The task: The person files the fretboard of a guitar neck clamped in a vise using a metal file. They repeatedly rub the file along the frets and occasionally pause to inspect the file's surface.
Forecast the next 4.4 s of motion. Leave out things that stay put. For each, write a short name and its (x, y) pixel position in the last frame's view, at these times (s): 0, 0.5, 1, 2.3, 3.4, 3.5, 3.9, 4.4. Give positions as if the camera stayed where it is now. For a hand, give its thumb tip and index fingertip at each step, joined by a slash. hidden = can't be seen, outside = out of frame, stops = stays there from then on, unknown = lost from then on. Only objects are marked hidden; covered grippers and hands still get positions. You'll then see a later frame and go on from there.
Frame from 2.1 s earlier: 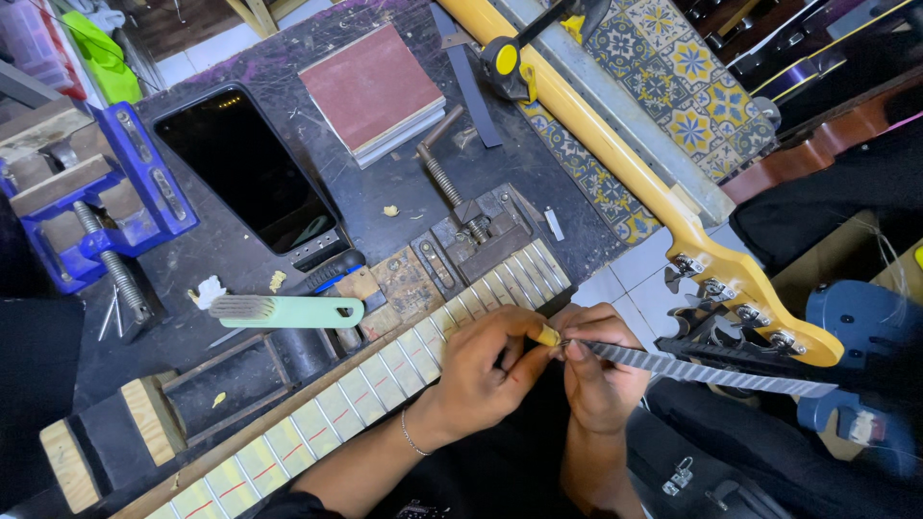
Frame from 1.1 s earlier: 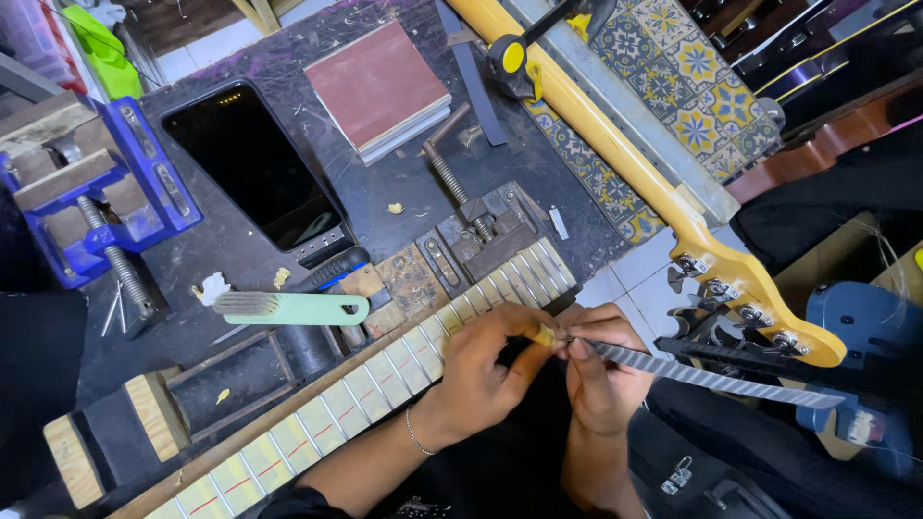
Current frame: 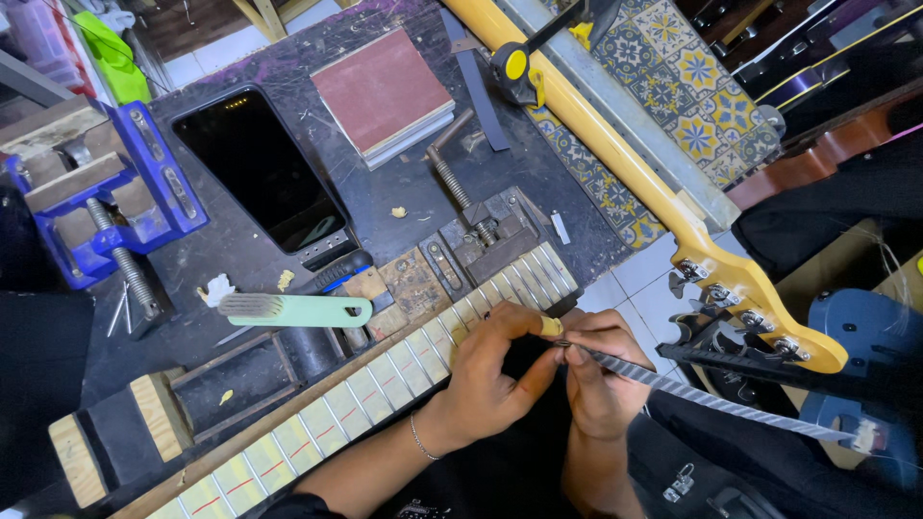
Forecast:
long gray ridged file strip: (702, 398) (702, 390) (700, 388) (701, 386) (700, 379) (700, 380) (699, 376) (697, 404)

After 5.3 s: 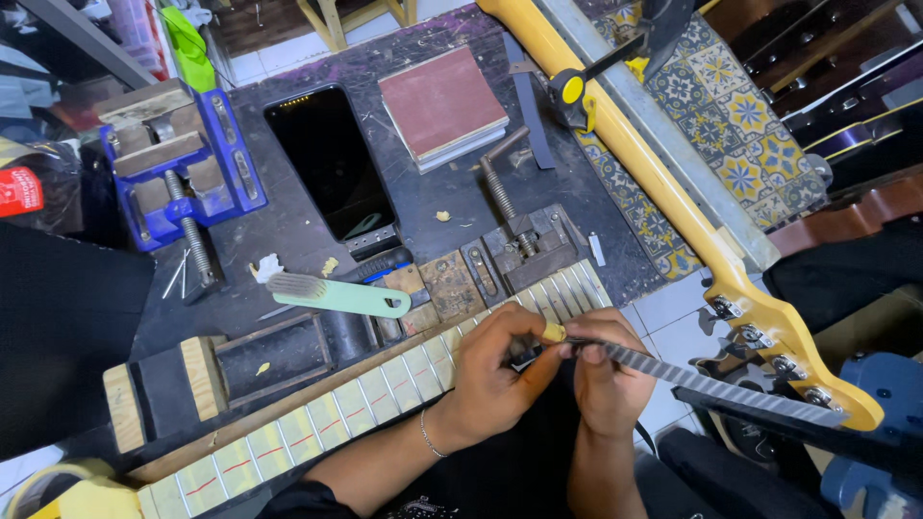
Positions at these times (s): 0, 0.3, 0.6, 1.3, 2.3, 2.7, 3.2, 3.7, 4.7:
long gray ridged file strip: (702, 385) (696, 389) (689, 386) (701, 390) (696, 401) (691, 391) (677, 386) (675, 366) (723, 358)
left hand: (565, 347)/(550, 338) (545, 342)/(524, 322) (540, 339)/(524, 315) (547, 342)/(532, 310) (551, 348)/(535, 320) (551, 347)/(536, 326) (538, 337)/(519, 330) (525, 324)/(510, 317) (551, 383)/(519, 328)
right hand: (590, 345)/(572, 333) (564, 327)/(554, 324) (562, 330)/(553, 323) (572, 331)/(564, 330) (593, 328)/(560, 331) (566, 334)/(558, 333) (551, 320)/(547, 317) (533, 328)/(535, 317) (588, 302)/(587, 301)

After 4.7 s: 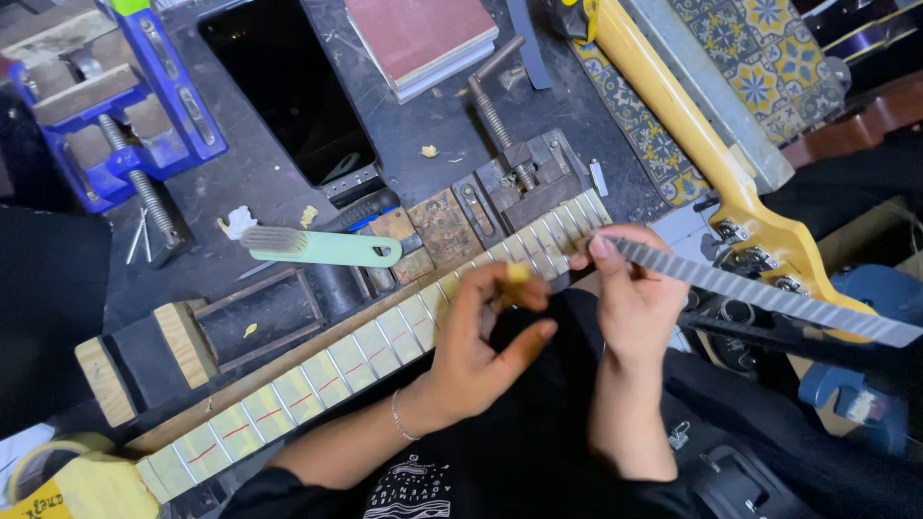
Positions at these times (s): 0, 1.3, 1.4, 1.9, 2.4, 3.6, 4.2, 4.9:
long gray ridged file strip: (743, 290) (733, 317) (729, 316) (738, 273) (724, 169) (715, 171) (704, 161) (662, 155)
left hand: (559, 328)/(522, 272) (503, 368)/(522, 356) (503, 372)/(519, 357) (500, 379)/(519, 369) (498, 372)/(518, 357) (497, 392)/(515, 374) (503, 365)/(522, 355) (492, 405)/(507, 372)
right hand: (595, 238)/(594, 237) (609, 243)/(613, 241) (608, 243)/(611, 239) (604, 247)/(617, 251) (573, 199)/(602, 235) (574, 201)/(599, 241) (581, 200)/(603, 231) (573, 195)/(605, 227)

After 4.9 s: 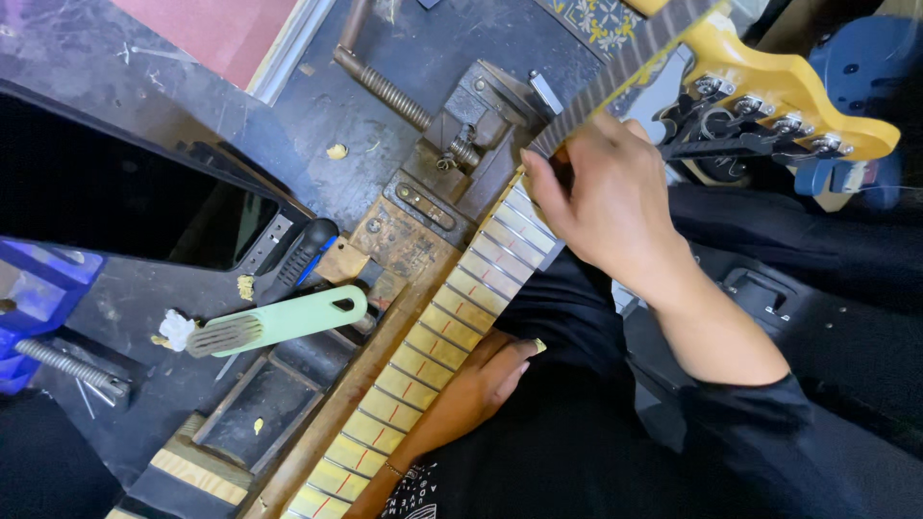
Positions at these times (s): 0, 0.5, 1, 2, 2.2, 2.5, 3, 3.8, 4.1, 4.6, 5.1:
long gray ridged file strip: (623, 68) (742, 171) (756, 184) (664, 79) (729, 98) (739, 118) (751, 138) (747, 115) (669, 83) (627, 78) (758, 163)
left hand: (525, 381)/(527, 346) (524, 363)/(544, 344) (525, 364)/(544, 345) (524, 362)/(544, 347) (522, 361)/(542, 347) (529, 362)/(543, 347) (520, 363)/(540, 348) (521, 362)/(543, 350) (522, 368)/(540, 351) (522, 365)/(540, 350) (525, 361)/(541, 350)
right hand: (530, 157)/(580, 181) (585, 201)/(601, 210) (591, 213)/(609, 212) (536, 163)/(566, 182) (553, 182)/(582, 201) (566, 187)/(583, 203) (583, 205)/(629, 230) (565, 192)/(591, 207) (535, 170)/(577, 195) (527, 158)/(567, 178) (581, 203)/(595, 201)

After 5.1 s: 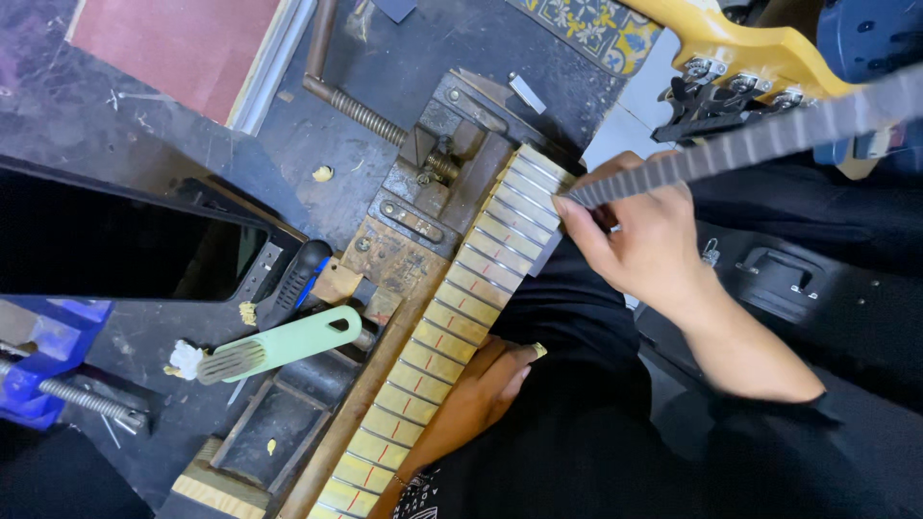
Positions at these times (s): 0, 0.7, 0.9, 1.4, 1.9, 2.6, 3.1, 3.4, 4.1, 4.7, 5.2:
long gray ridged file strip: (738, 147) (725, 119) (692, 78) (738, 129) (740, 141) (626, 66) (680, 65) (732, 108) (716, 100) (746, 255) (738, 209)
right hand: (560, 203)/(575, 199) (539, 192)/(560, 196) (519, 180)/(560, 198) (555, 201)/(572, 202) (567, 205)/(590, 212) (509, 171)/(564, 196) (523, 181)/(563, 198) (561, 201)/(581, 204) (546, 197)/(573, 204) (585, 212)/(590, 202) (577, 213)/(575, 204)

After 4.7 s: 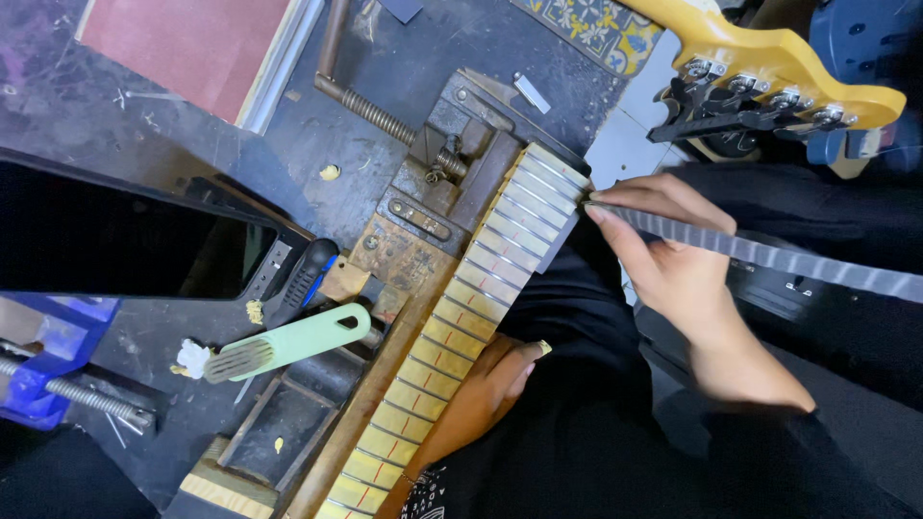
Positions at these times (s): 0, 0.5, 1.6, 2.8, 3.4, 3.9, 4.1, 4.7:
long gray ridged file strip: (750, 251) (742, 206) (692, 158) (722, 301) (642, 316) (645, 324) (545, 251) (620, 266)
right hand: (592, 209)/(596, 200) (584, 210)/(581, 202) (536, 178)/(541, 176) (575, 208)/(587, 209) (558, 195)/(566, 195) (566, 204)/(571, 198) (539, 165)/(527, 164) (548, 191)/(551, 184)

